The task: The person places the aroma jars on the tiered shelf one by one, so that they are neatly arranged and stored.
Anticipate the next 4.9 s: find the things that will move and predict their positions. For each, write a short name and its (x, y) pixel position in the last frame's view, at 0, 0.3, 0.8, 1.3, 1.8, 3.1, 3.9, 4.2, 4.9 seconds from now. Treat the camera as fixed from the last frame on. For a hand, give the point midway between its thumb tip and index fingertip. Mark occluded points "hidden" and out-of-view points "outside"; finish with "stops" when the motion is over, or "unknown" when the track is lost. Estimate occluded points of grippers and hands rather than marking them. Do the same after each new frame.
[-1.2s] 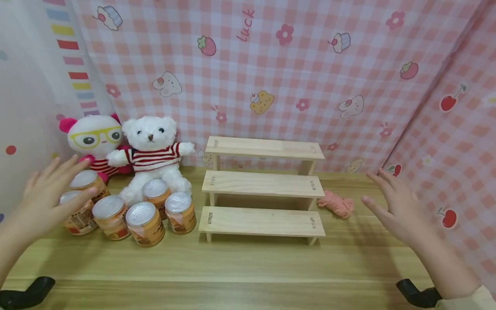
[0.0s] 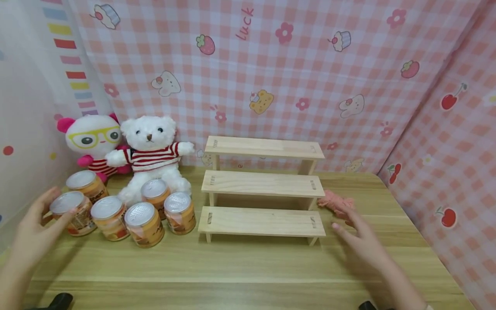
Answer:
orange aroma jar with silver lid: (74, 214) (74, 214) (73, 213) (74, 214) (69, 210) (73, 185) (145, 174) (168, 172) (217, 162)
left hand: (73, 194) (75, 198) (73, 200) (72, 201) (67, 197) (69, 172) (143, 158) (167, 156) (216, 148)
right hand: (328, 211) (321, 216) (314, 219) stops

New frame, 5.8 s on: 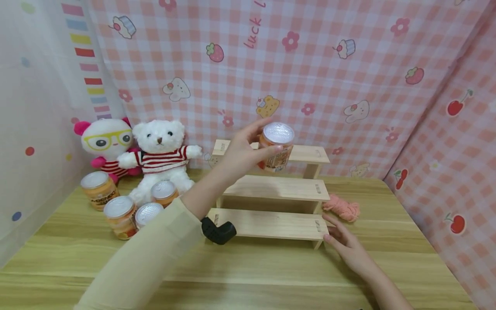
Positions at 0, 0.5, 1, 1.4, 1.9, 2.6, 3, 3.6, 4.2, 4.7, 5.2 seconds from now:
orange aroma jar with silver lid: (276, 146) (293, 136) (295, 132) (293, 133) (292, 137) stops
left hand: (276, 133) (291, 122) (296, 119) (293, 120) (291, 122) (289, 121) (281, 126) (260, 147) (219, 173) (172, 170) (126, 158)

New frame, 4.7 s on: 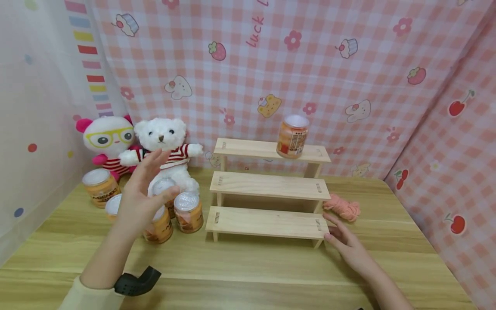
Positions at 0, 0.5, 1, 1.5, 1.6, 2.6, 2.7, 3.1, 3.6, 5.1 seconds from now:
orange aroma jar with silver lid: (102, 188) (102, 188) (102, 188) (102, 188) (102, 188) (101, 188) (101, 187) (101, 187) (100, 187) (89, 178)
left hand: (173, 168) (128, 155) (94, 158) (87, 169) (89, 171) (98, 178) (98, 178) (98, 178) (98, 177) (84, 173)

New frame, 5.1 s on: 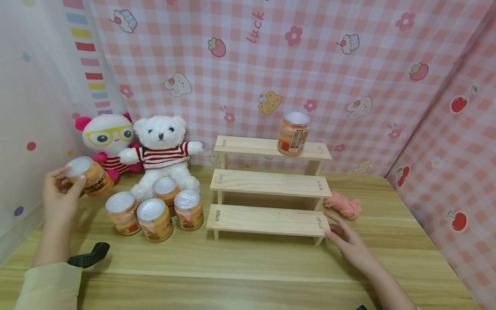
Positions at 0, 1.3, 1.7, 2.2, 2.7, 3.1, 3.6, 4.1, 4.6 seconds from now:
orange aroma jar with silver lid: (88, 177) (154, 155) (188, 146) (221, 132) (241, 128) (250, 128) (254, 130) stops
left hand: (84, 172) (147, 147) (182, 137) (215, 122) (238, 117) (247, 116) (251, 117) (251, 118) (244, 118)

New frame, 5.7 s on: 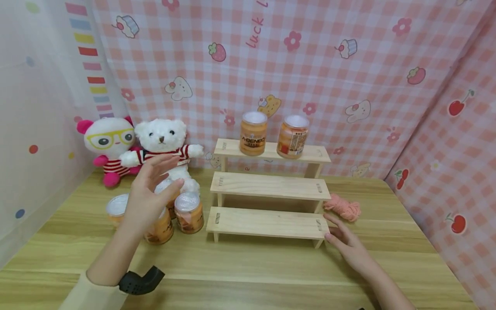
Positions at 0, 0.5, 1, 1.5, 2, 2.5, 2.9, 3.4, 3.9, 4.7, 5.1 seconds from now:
orange aroma jar with silver lid: (121, 213) (121, 213) (121, 213) (121, 213) (124, 215) (125, 216) (125, 216) (119, 213) (109, 203) (124, 198) (155, 203)
left hand: (181, 167) (140, 181) (124, 190) (123, 200) (124, 201) (125, 200) (124, 200) (118, 198) (110, 188) (126, 181) (158, 185)

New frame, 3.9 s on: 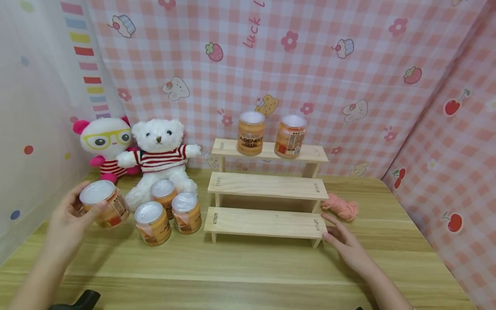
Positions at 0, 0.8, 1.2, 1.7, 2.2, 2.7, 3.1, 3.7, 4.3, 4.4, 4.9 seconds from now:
orange aroma jar with silver lid: (105, 204) (121, 198) (152, 202) (199, 209) (249, 208) (283, 196) (293, 182) (294, 174) stops
left hand: (106, 189) (122, 182) (155, 185) (202, 192) (253, 191) (285, 180) (293, 166) (295, 160) (293, 159) stops

